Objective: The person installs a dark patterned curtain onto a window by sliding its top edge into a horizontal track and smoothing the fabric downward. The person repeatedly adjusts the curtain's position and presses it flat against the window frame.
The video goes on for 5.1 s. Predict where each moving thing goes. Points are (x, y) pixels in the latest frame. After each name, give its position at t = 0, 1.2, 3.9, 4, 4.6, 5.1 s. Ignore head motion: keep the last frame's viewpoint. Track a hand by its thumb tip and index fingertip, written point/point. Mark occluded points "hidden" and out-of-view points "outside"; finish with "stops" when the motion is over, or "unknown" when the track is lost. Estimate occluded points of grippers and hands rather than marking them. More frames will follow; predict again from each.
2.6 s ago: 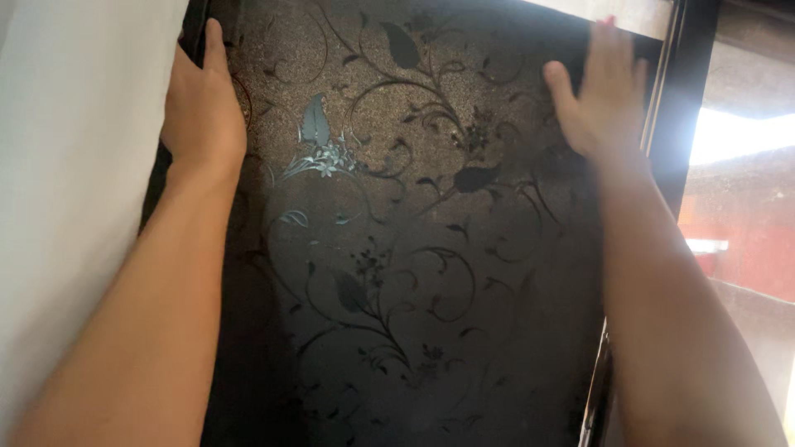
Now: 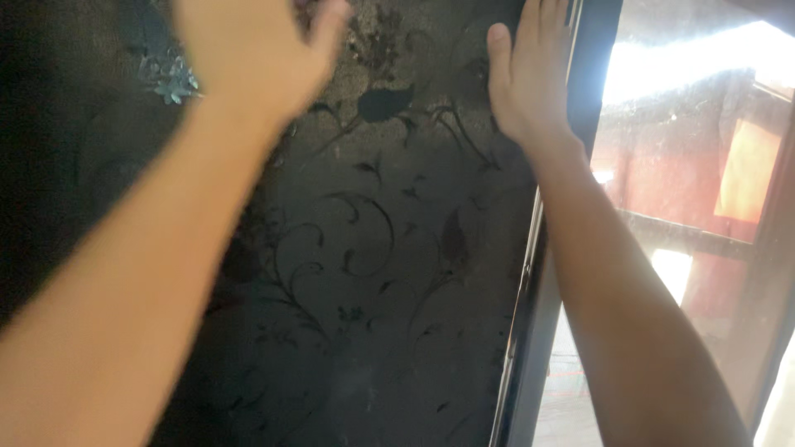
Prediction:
dark floral-patterned window sheet: (317, 255) (336, 254) (318, 257) (319, 258) (318, 269) (329, 270)
right hand: (495, 31)/outside (442, 186)/(493, 140) (467, 283)/(511, 243) (466, 281)/(512, 242) (435, 253)/(476, 218) (446, 272)/(485, 236)

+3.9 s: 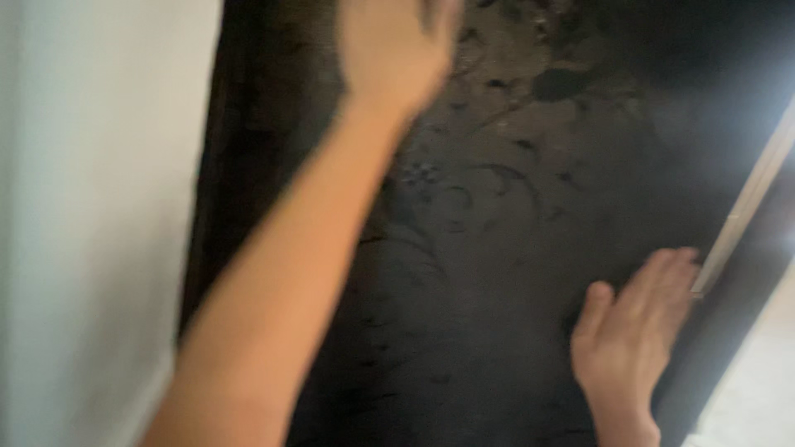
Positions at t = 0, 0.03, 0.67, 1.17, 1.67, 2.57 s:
dark floral-patterned window sheet: (453, 217) (453, 219) (450, 230) (457, 238) (452, 241) (447, 236)
left hand: (467, 23)/outside (467, 23)/outside (320, 214)/(283, 158) (476, 378)/(454, 320) (315, 348)/(276, 308) (264, 389)/(224, 362)
right hand: (601, 281)/(670, 251) (600, 278)/(671, 250) (569, 244)/(629, 216) (578, 267)/(636, 238) unknown

